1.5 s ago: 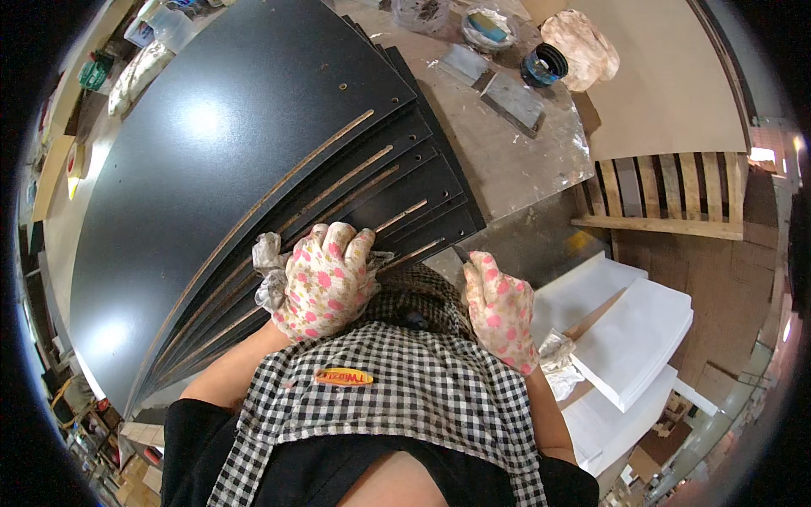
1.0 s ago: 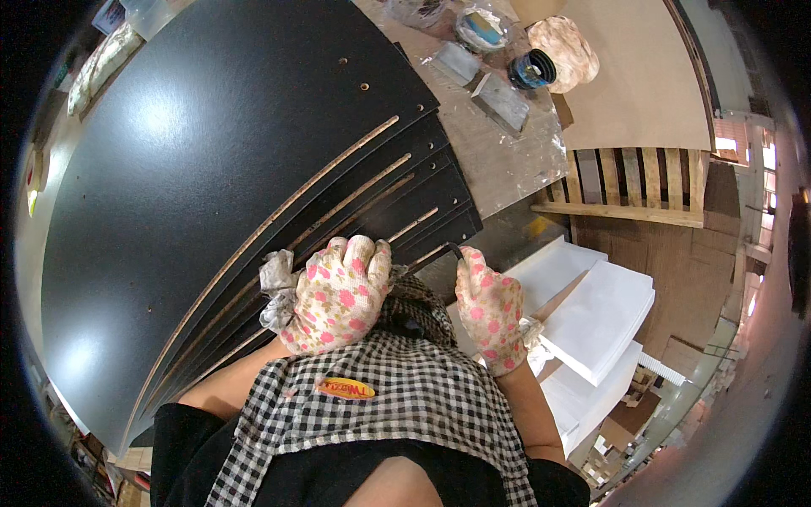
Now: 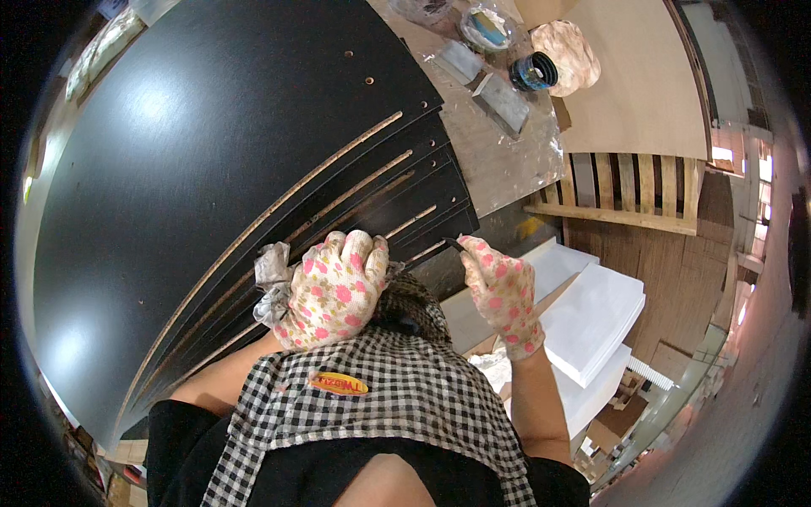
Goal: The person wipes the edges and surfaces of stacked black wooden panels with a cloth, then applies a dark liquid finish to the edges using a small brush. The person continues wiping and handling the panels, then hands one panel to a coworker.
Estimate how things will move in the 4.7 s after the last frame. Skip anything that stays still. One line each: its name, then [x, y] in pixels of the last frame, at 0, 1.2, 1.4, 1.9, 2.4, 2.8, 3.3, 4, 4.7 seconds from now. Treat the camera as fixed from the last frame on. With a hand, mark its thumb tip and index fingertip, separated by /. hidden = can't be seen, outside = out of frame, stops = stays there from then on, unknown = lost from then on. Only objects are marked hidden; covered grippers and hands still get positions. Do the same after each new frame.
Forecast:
crumpled grey-white cloth: [272, 281] [262, 284] [264, 281] [271, 318] [274, 308] [277, 300] [279, 297] [283, 291] [271, 282]
small flat metal blade: [454, 243] hidden hidden [498, 217] [471, 221] [472, 221] [461, 226] [462, 236] [462, 246]
stack of black wooden panels: [226, 175] [226, 175] [226, 175] [226, 175] [226, 175] [226, 175] [244, 174] [238, 168] [231, 176]
left hand: [370, 276]/[377, 238] [368, 276]/[369, 237] [360, 281]/[361, 243] [357, 316]/[364, 284] [374, 288]/[374, 234] [372, 284]/[375, 238] [371, 283]/[378, 247] [359, 279]/[374, 239] [369, 270]/[377, 228]
right hand: [465, 262]/[463, 242] [469, 225]/[458, 224] [478, 237]/[459, 232] [503, 226]/[495, 214] [444, 245]/[465, 203] [442, 244]/[465, 201] [435, 240]/[458, 206] [437, 230]/[454, 203] [461, 264]/[465, 255]

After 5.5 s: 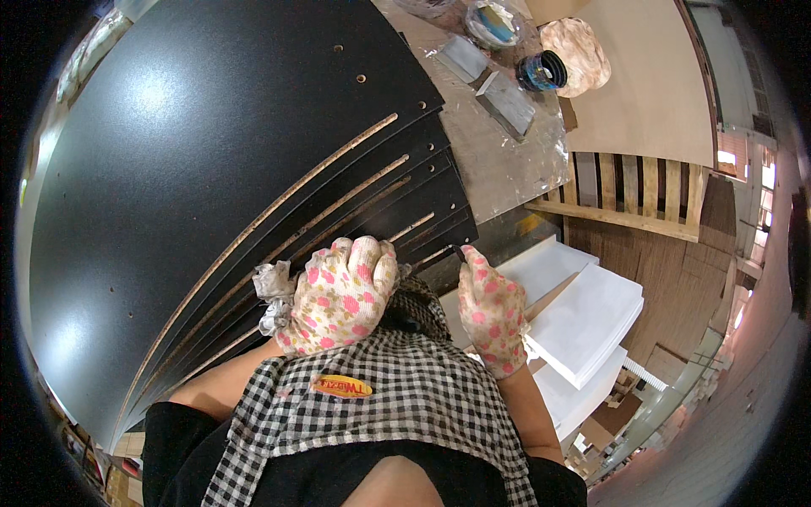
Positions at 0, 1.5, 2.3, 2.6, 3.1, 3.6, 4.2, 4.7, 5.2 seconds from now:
crumpled grey-white cloth: [274, 295] [269, 296] [282, 317] [282, 317] [281, 314] [280, 308] [273, 306] stops
small flat metal blade: [459, 253] hidden [443, 241] [452, 241] [441, 242] [449, 234] [442, 237] hidden hidden
left hand: [384, 272]/[385, 244] [375, 286]/[380, 243] [375, 276]/[378, 232] [375, 276]/[379, 232] [376, 270]/[376, 231] [379, 268]/[377, 225] [371, 267]/[369, 226] [375, 267]/[370, 225] [370, 269]/[364, 227]
right hand: [463, 272]/[467, 249] [476, 243]/[458, 241] [479, 227]/[451, 234] [481, 223]/[455, 230] [475, 225]/[445, 232] [477, 225]/[453, 228] [478, 222]/[448, 228] [472, 221]/[445, 228] [470, 219]/[439, 225]

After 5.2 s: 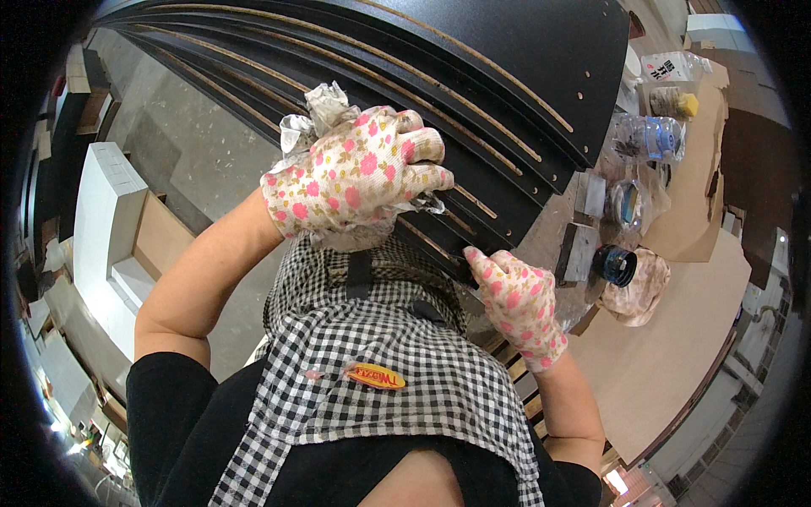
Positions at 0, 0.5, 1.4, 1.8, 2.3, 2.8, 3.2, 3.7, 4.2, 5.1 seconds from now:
crumpled grey-white cloth: [314, 118] [315, 117] [311, 121] [324, 113] [339, 102] [350, 95] outside outside outside outside
small flat metal blade: hidden hidden [473, 285] [470, 296] [467, 308] [453, 302] hidden hidden hidden hidden
stack of black wooden panels: [437, 67] [437, 67] [437, 67] [437, 67] [437, 67] [437, 67] [432, 52] [400, 61] [388, 73] [417, 63]
left hand: [398, 206]/[442, 177] [398, 207]/[442, 176] [390, 205]/[442, 184] [371, 212]/[439, 194] [371, 212]/[445, 200] [366, 220]/[447, 201] outside outside outside outside
right hand: [486, 280]/[469, 253] [488, 280]/[476, 255] [475, 298]/[484, 282] [448, 315]/[463, 309] [443, 278]/[478, 280] [441, 278]/[471, 282] [430, 272]/[468, 278] [430, 279]/[466, 279] [427, 280]/[475, 269] [460, 251]/[479, 261]

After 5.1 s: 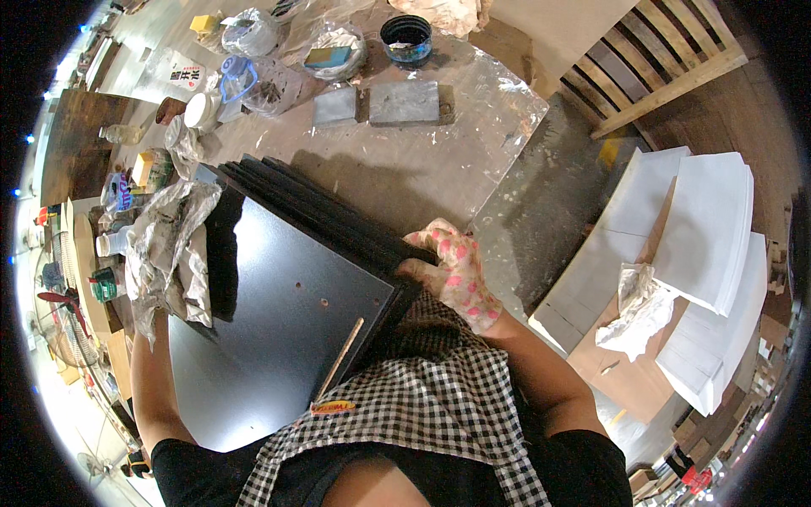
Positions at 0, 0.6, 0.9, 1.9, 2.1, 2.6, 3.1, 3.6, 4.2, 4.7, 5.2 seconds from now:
crumpled grey-white cloth: [171, 251] [181, 257] [312, 333] [310, 397] [368, 355] [377, 352] [381, 348] [372, 350] [446, 328] [462, 313] [465, 305]
small flat metal blade: hidden hidden hidden [419, 276] [419, 275] [424, 278] [421, 288] [421, 264] [403, 270] [397, 278] [396, 278]
left hand: [150, 237]/[159, 211] [141, 270]/[138, 248] [310, 384]/[278, 342] [384, 392]/[394, 371] [393, 391]/[403, 368] [393, 390]/[408, 370] [396, 388]/[409, 371] [414, 364]/[414, 341] [462, 346]/[453, 332] [481, 329]/[470, 316] [485, 317]/[472, 305]
right hand: [398, 268]/[410, 241] [413, 259]/[422, 251] [355, 284]/[366, 262] [436, 290]/[425, 268] [437, 291]/[429, 271] [438, 295]/[428, 270] [430, 305]/[423, 280] [437, 267]/[425, 256] [421, 251]/[404, 258] [408, 257]/[402, 261] [407, 260]/[406, 259]

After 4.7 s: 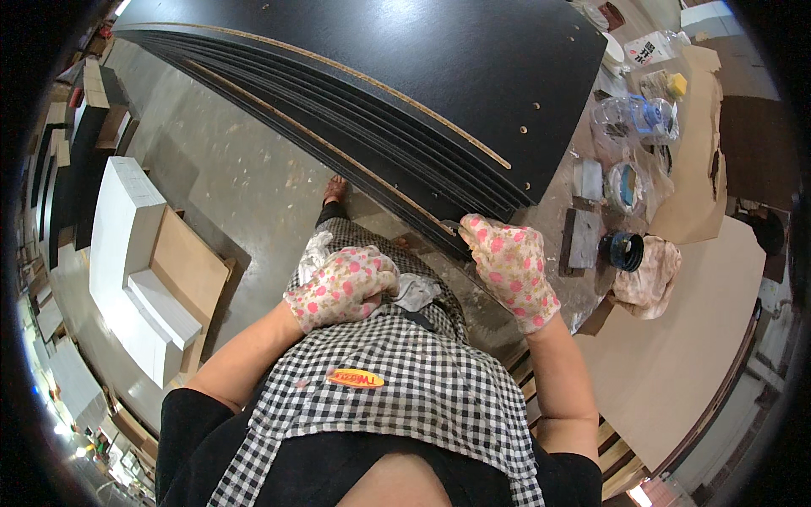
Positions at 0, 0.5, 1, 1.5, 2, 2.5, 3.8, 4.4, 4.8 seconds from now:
crumpled grey-white cloth: [393, 283] [400, 285] [404, 282] [276, 141] [325, 152] [347, 165] [341, 149] [335, 154] [336, 153]
small flat metal blade: [451, 226] [455, 227] [466, 237] [525, 262] [549, 240] [570, 103] [567, 97] [570, 93] [576, 97]
stack of black wooden panels: [399, 70] [399, 70] [399, 70] [399, 70] [399, 70] [384, 45] [394, 40] [403, 37] [396, 45]
left hand: [375, 304]/[391, 293] [388, 306]/[401, 292] [380, 290]/[396, 278] [283, 138]/[285, 117] [384, 204]/[389, 180] [393, 219]/[397, 190] [412, 194]/[420, 170] [387, 204]/[398, 180] [396, 206]/[406, 180]
right hand: [474, 241]/[472, 234] [476, 242]/[477, 241] [486, 245]/[486, 237] [525, 272]/[524, 266] [538, 238]/[541, 228] [567, 106]/[564, 100] [565, 100]/[557, 97] stops

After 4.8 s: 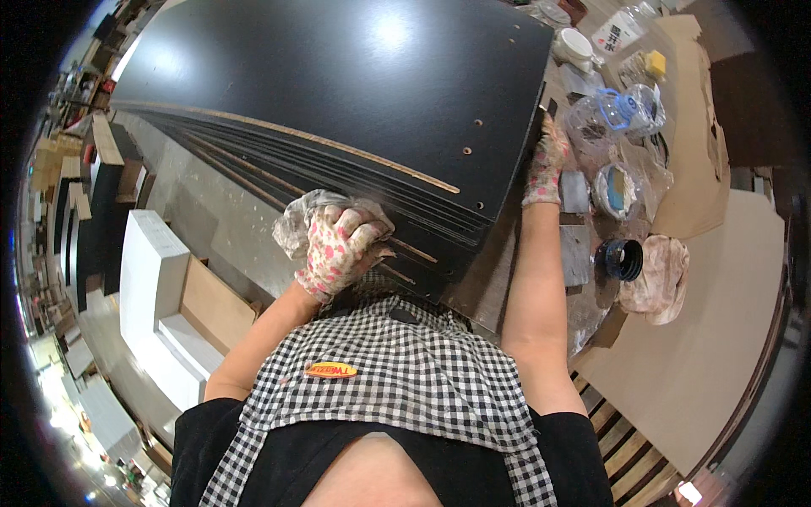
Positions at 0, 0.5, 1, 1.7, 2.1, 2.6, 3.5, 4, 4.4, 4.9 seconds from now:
crumpled grey-white cloth: [317, 213] [315, 218] [319, 216] [325, 215] [326, 214] [316, 229] [319, 285] stops
small flat metal blade: [551, 109] hidden hidden hidden hidden hidden [438, 265] hidden hidden hidden
stack of black wooden panels: [355, 101] [361, 109] [371, 120] [372, 106] [366, 100] [358, 128] stops
left hand: [379, 253]/[381, 230] [388, 253]/[390, 230] [394, 254]/[394, 231] [399, 252]/[396, 233] [406, 242]/[400, 225] [385, 260]/[382, 244] [388, 314]/[390, 298] stops
right hand: [544, 111]/[537, 111] [548, 121]/[548, 110] [545, 119]/[549, 115] [551, 106]/[535, 118] [545, 105]/[539, 121] [570, 131]/[559, 129] [464, 284]/[449, 261] [471, 280]/[435, 254] [465, 275]/[426, 250] [465, 277]/[422, 250]

